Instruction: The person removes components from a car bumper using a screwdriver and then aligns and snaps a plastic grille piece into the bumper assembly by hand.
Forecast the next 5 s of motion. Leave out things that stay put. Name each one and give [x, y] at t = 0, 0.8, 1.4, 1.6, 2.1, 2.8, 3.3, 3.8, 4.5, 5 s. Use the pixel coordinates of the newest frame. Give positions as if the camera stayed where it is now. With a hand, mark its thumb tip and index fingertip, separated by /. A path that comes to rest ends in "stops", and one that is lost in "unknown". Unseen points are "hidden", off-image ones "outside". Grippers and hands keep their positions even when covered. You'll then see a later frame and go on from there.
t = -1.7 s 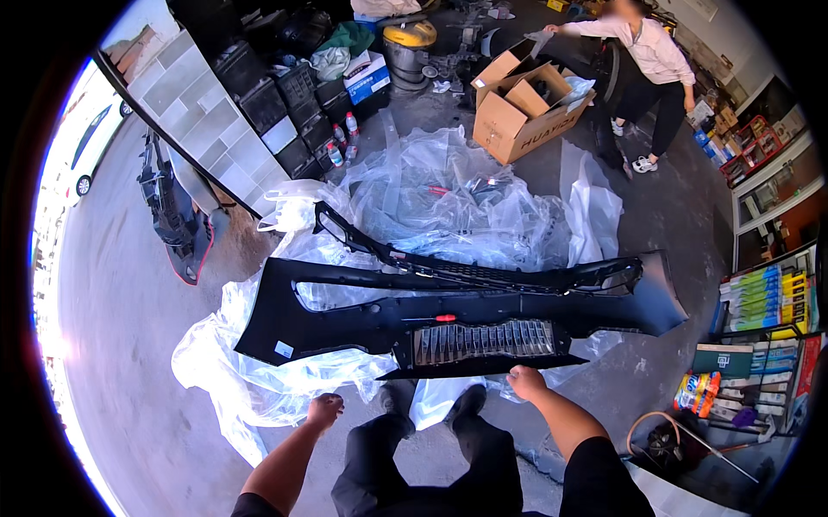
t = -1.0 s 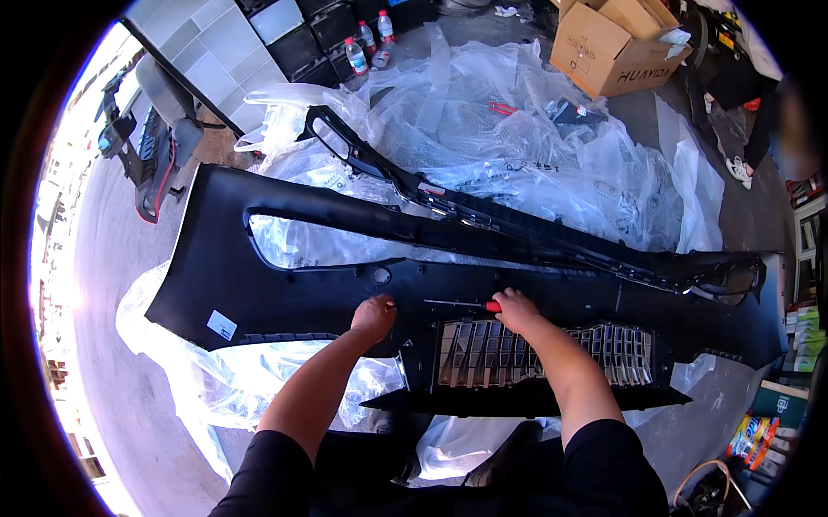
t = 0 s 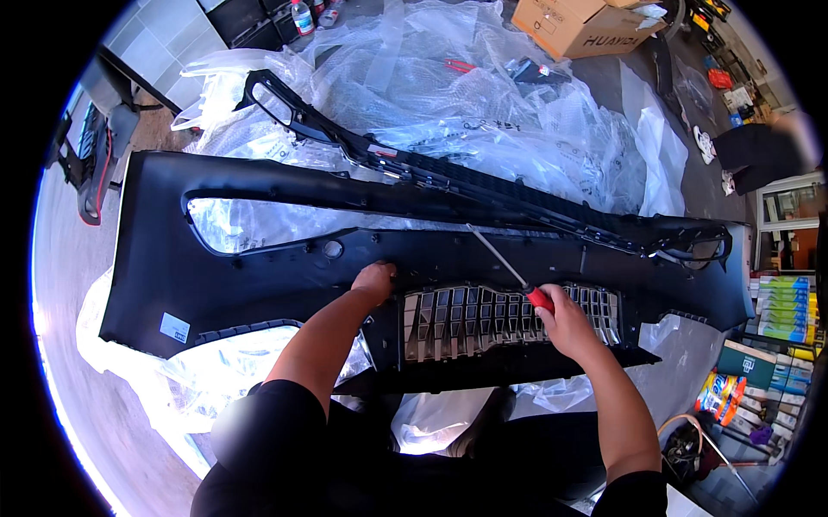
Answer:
red-handled screwdriver: [523, 282] [553, 280] [541, 318] [527, 304] [512, 286] [501, 319] [450, 363] [412, 336] [391, 324] [386, 323]
left hand: [392, 283]/[393, 275] [395, 269]/[396, 262] [396, 254]/[397, 253] [412, 244]/[414, 246] [409, 226]/[417, 231] [419, 251]/[427, 259] [451, 300]/[456, 300] [450, 292]/[456, 287] stops
right hand: [541, 309]/[546, 289] [562, 304]/[571, 286] [536, 332]/[542, 316] [521, 308]/[528, 295] [523, 285]/[523, 269] [515, 315]/[513, 296] [499, 363]/[496, 347] [481, 346]/[481, 328] [468, 342]/[467, 322] [460, 344]/[460, 326]

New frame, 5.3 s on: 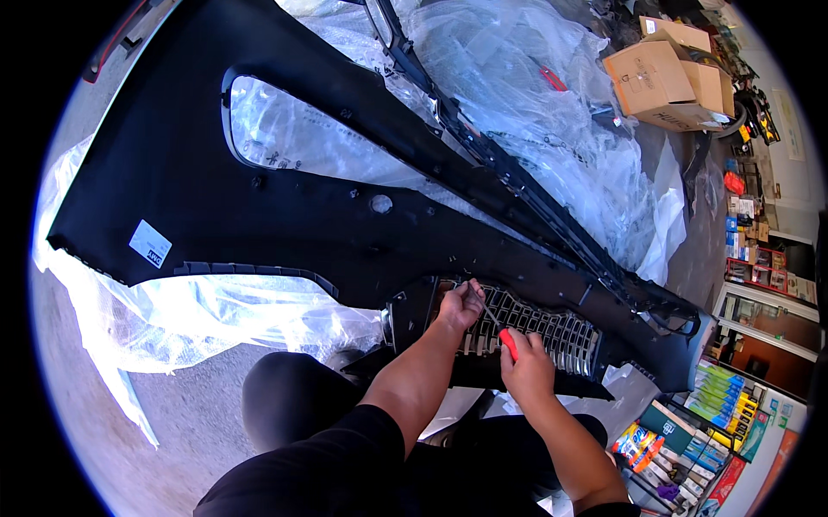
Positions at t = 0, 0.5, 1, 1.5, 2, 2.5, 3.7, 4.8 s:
red-handled screwdriver: [499, 327] [509, 315] [499, 324] [500, 321] [504, 324] [520, 329] [577, 333] [603, 324]
left hand: [462, 282]/[471, 279] [461, 284]/[470, 280] [460, 285]/[468, 282] [467, 289]/[470, 287] [471, 286]/[473, 285] [466, 285]/[463, 279] [419, 258]/[413, 258] [438, 272]/[435, 267]
right hand: [504, 348]/[509, 331] [523, 334]/[524, 316] [507, 347]/[509, 329] [508, 342]/[511, 324] [515, 344]/[518, 325] [528, 354]/[534, 336] [579, 359]/[587, 344] [597, 346]/[604, 334]

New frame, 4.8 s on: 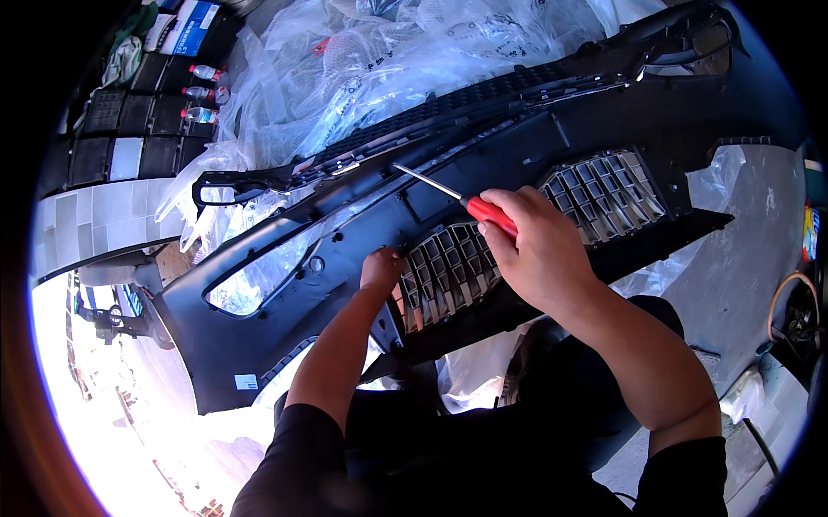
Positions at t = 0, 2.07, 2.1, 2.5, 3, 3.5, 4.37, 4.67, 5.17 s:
red-handled screwdriver: [459, 196] [453, 185] [455, 185] [459, 178] [453, 236] [428, 274] [411, 276] [398, 276] [398, 284]
left hand: [398, 259]/[397, 256] [393, 257]/[391, 260] [393, 257]/[391, 260] [390, 258]/[388, 262] [395, 260]/[391, 263] [407, 256]/[404, 256] [411, 253]/[413, 249] [412, 254]/[414, 249] [431, 261]/[445, 253]
right hand: [487, 227]/[492, 199] [481, 222]/[487, 196] [480, 221]/[487, 195] [481, 214]/[487, 190] [476, 253]/[476, 230] [450, 290]/[451, 273] [427, 291]/[425, 277] [415, 292]/[409, 278] [396, 285]/[410, 276]

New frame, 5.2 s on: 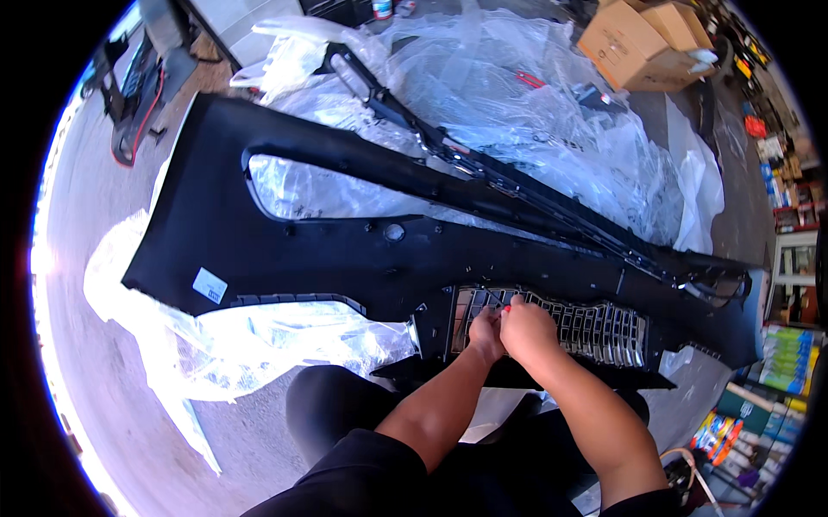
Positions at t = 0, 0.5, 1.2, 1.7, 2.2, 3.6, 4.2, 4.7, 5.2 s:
red-handled screwdriver: [505, 311] [515, 309] [511, 303] [510, 308] [513, 304] [513, 301] [524, 313] hidden hidden
left hand: [493, 304]/[508, 305] [508, 294]/[513, 292] [509, 285]/[517, 282] [507, 290]/[516, 286] [509, 303]/[511, 300] [519, 308]/[522, 301] [520, 305]/[521, 307] stops
right hand: [508, 313]/[516, 312] [521, 324]/[527, 303] [512, 303]/[519, 289] [510, 307]/[513, 306] [511, 296]/[510, 299] [516, 309]/[527, 294] [524, 313]/[526, 308] [532, 327]/[520, 307] [521, 317]/[520, 305]

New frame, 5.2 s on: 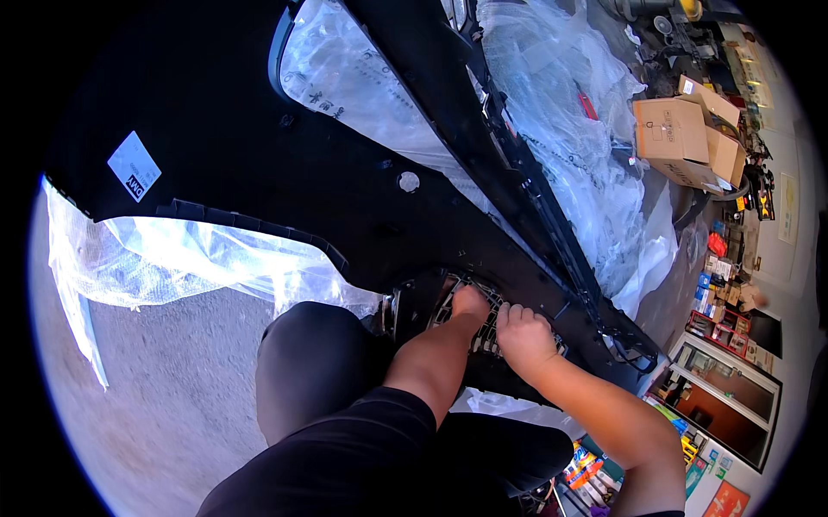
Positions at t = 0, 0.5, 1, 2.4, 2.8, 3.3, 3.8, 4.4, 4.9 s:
red-handled screwdriver: hidden hidden [504, 313] hidden hidden hidden hidden [480, 304] [488, 310]
left hand: [480, 297]/[477, 299] [479, 296]/[476, 298] [478, 296]/[472, 296] [468, 306]/[461, 303] stops
right hand: [508, 322]/[511, 310] [509, 327]/[512, 307] [501, 323]/[512, 309] [494, 333]/[498, 317] [492, 328]/[496, 315] [486, 325]/[488, 314] [489, 331]/[490, 319] [487, 326]/[485, 313] [491, 320]/[490, 310]

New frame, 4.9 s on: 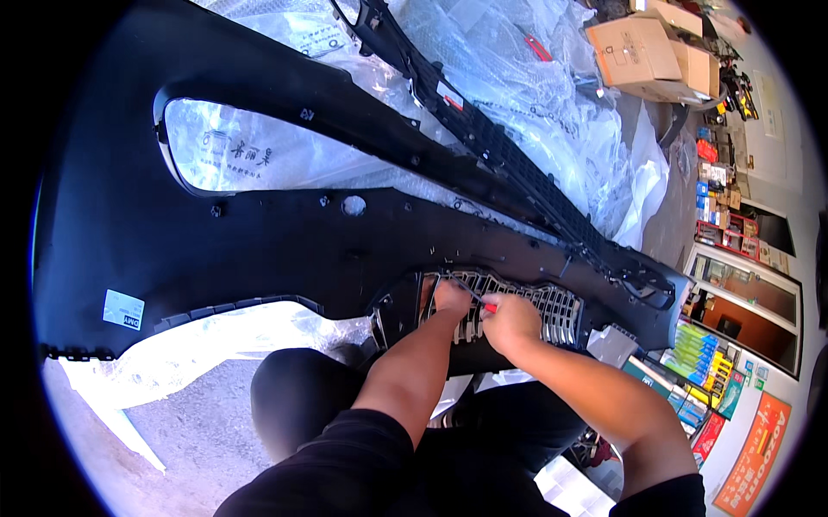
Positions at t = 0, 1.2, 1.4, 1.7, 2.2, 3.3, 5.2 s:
red-handled screwdriver: [483, 302] [537, 340] [530, 341] [538, 342] [523, 329] [523, 332] [521, 305]
left hand: [466, 288]/[464, 289] [429, 240]/[425, 234] [421, 244]/[418, 237] [417, 235]/[408, 229] [444, 251]/[442, 248] [468, 263]/[473, 267] [459, 265]/[470, 264]
right hand: [488, 313]/[486, 302] [539, 357]/[541, 342] [533, 359]/[534, 346] [539, 358]/[538, 345] [525, 344]/[526, 327] [526, 347]/[525, 335] [524, 318]/[523, 306]

